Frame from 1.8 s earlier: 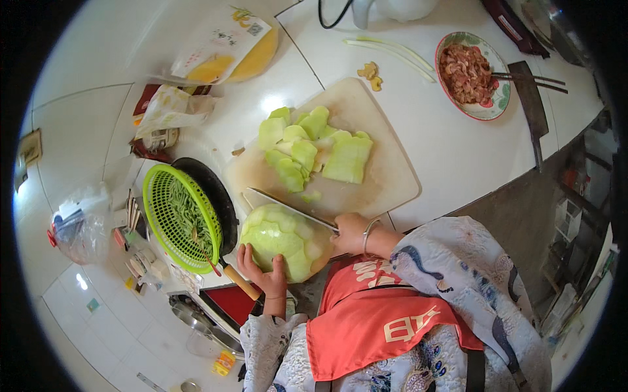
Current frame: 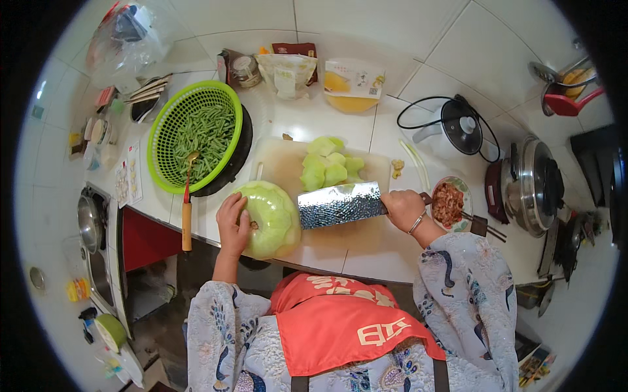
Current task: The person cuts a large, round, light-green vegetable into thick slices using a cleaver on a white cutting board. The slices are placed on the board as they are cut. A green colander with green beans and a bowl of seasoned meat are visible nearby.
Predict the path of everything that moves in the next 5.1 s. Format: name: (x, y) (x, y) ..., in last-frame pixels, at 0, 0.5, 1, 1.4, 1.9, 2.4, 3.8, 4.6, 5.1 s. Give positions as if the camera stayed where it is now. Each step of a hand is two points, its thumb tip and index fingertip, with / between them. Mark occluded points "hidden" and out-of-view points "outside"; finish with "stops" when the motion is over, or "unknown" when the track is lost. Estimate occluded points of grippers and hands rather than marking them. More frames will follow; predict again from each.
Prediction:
large round light-green gourd: (265, 220) (258, 220) (258, 220) (258, 220) (259, 220) (263, 219) (286, 216) (289, 220) (284, 218)
cleaver with dark hammered blade: (341, 205) (356, 197) (334, 194) (309, 170) (295, 163) (316, 159) (283, 232) (294, 211) (283, 221)
left hand: (246, 212)/(245, 199) (336, 224)/(345, 206) (245, 218)/(248, 203) (222, 232)/(228, 227) (225, 221)/(235, 224) (230, 216)/(245, 209) (276, 225)/(272, 214) (292, 233)/(281, 214) (293, 239)/(285, 222)
right hand: (388, 204)/(389, 201) (389, 184)/(390, 186) (376, 205)/(380, 201) (323, 216)/(331, 217) (297, 213)/(307, 211) (316, 207)/(324, 209) (340, 259)/(349, 252) (344, 244)/(353, 235) (339, 246)/(346, 237)

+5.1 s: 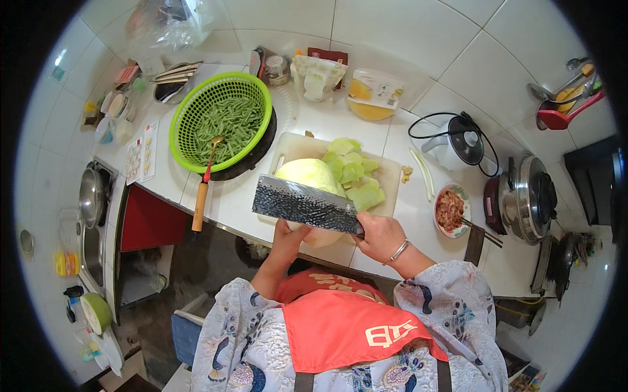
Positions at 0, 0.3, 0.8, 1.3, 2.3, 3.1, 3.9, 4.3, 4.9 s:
large round light-green gourd: (310, 199) (310, 202) (303, 228) (297, 230) (297, 230) (297, 225) (297, 235) stops
cleaver with dark hammered blade: (305, 205) (294, 188) (332, 191) (305, 223) (305, 211) (301, 190) (289, 210) (298, 212) (328, 202)
left hand: (311, 225)/(305, 209) (309, 220)/(301, 201) (292, 224)/(293, 215) (283, 228)/(282, 220) (275, 221)/(275, 216) (281, 218)/(279, 212) (280, 234)/(277, 227) (281, 235)/(278, 226) (283, 241)/(279, 229)
right hand: (355, 233)/(363, 225) (345, 222)/(350, 214) (361, 235)/(370, 231) (353, 251)/(360, 243) (357, 242)/(359, 238) (344, 228)/(348, 225) (340, 236)/(343, 231) (348, 243)/(352, 239) (354, 228)/(358, 229)

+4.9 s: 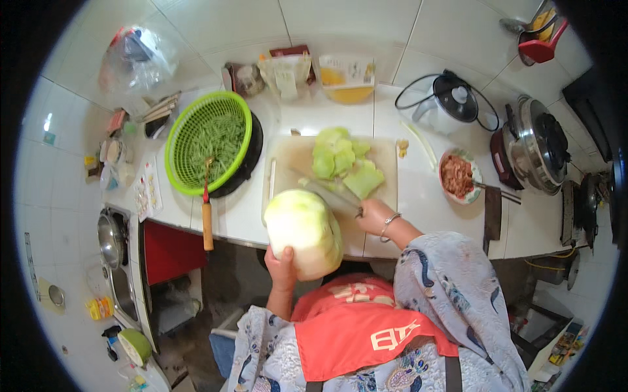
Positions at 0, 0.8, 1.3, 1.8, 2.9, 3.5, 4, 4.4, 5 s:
large round light-green gourd: (303, 233) (302, 235) (302, 239) (300, 229) (296, 218) (299, 226) (291, 220) (292, 212) (306, 219)
cleaver with dark hammered blade: (326, 194) (300, 210) (292, 218) (331, 178) (283, 225) (288, 208) (322, 175) (305, 191) (301, 218)
left hand: (286, 243)/(282, 231) (285, 244)/(282, 232) (283, 250)/(279, 238) (276, 230)/(278, 222) (289, 233)/(289, 227) (283, 238)/(284, 229) (269, 234)/(276, 223) (305, 236)/(293, 225) (304, 231)/(301, 223)
right hand: (357, 215)/(362, 216) (355, 236)/(360, 230) (347, 242)/(350, 235) (361, 218)/(366, 217) (340, 243)/(344, 234) (338, 229)/(345, 223) (350, 213)/(355, 213) (342, 226)/(347, 226) (357, 238)/(363, 230)

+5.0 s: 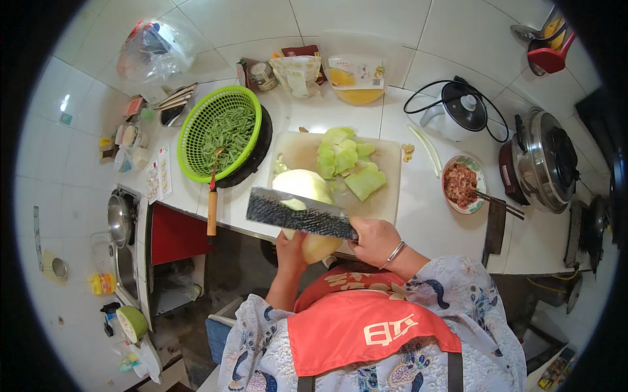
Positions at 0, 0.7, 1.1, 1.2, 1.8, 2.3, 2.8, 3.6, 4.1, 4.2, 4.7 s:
large round light-green gourd: (305, 214) (299, 214) (300, 212) (300, 212) (299, 218) (297, 218) (298, 211) (293, 219) (301, 214) (310, 212) (323, 208)
cleaver with dark hammered blade: (298, 213) (346, 189) (281, 219) (282, 218) (276, 206) (308, 199) (285, 222) (308, 191) (341, 186) (323, 191) (308, 221)
left hand: (302, 226)/(300, 217) (287, 222)/(288, 212) (291, 227)/(290, 217) (291, 226)/(290, 217) (287, 230)/(290, 221) (280, 229)/(284, 219) (283, 228)/(288, 217) (274, 231)/(281, 219) (292, 222)/(294, 213) (307, 223)/(306, 215) (326, 228)/(318, 212)
right hand: (351, 237)/(357, 230) (370, 216)/(375, 213) (338, 238)/(344, 229) (341, 236)/(345, 226) (331, 226)/(335, 220) (350, 232)/(355, 228) (342, 234)/(345, 228) (349, 220)/(352, 216) (366, 222)/(371, 220) (366, 222)/(370, 218) (369, 228)/(372, 222)

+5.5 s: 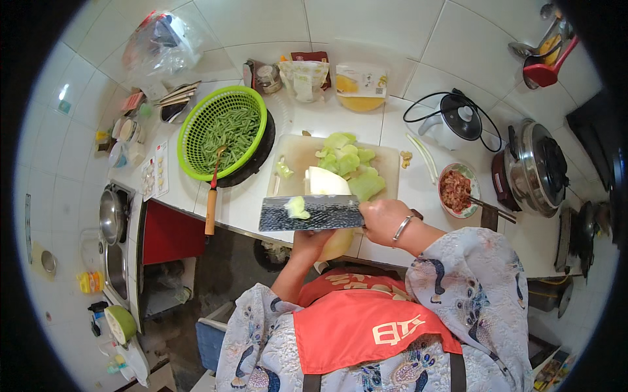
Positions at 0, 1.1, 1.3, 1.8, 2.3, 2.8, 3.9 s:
large round light-green gourd: (329, 208) (331, 220) (330, 220) (331, 222) (330, 228) (327, 211) (325, 200)
cleaver with dark hammered blade: (310, 213) (316, 154) (319, 163) (301, 163) (321, 180) (316, 156) (314, 169)
left hand: (336, 227)/(326, 214) (336, 238)/(334, 228) (336, 238)/(334, 228) (336, 242)/(333, 232) (335, 243)/(333, 232) (333, 225)/(331, 215) (312, 210)/(310, 217)
right hand: (372, 224)/(374, 219) (352, 186)/(368, 193) (356, 188)/(376, 190) (347, 188)/(366, 187) (365, 194)/(382, 190) (366, 182)/(374, 180) (361, 189)/(368, 186)

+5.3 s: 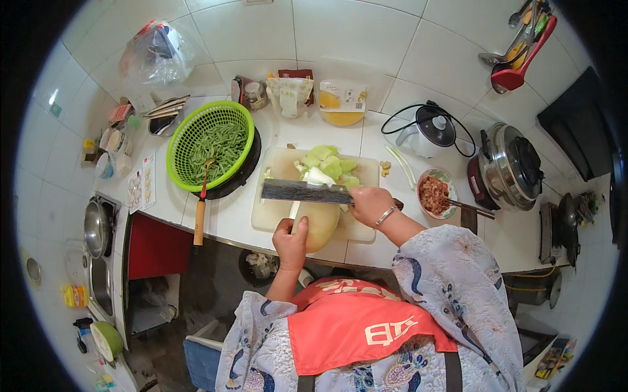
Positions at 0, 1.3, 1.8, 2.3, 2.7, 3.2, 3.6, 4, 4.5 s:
large round light-green gourd: (315, 210) (276, 207) (283, 224) (287, 227) (280, 228) (280, 225) (277, 230) stops
cleaver with dark hammered blade: (304, 192) (268, 207) (265, 226) (266, 225) (307, 201) (261, 247) (280, 219) (277, 218) (275, 223)
left hand: (304, 218)/(299, 226) (248, 211)/(256, 206) (257, 223)/(261, 214) (258, 229)/(266, 221) (245, 230)/(258, 223) (247, 237)/(258, 222) (240, 234)/(252, 225) (244, 232)/(255, 225) (243, 239)/(255, 230)
right hand: (351, 206)/(355, 201) (317, 230)/(324, 223) (316, 246)/(324, 236) (321, 244)/(325, 235) (343, 230)/(346, 229) (314, 259)/(320, 246) (324, 243)/(329, 237) (316, 241)/(322, 234) (320, 244)/(325, 238)

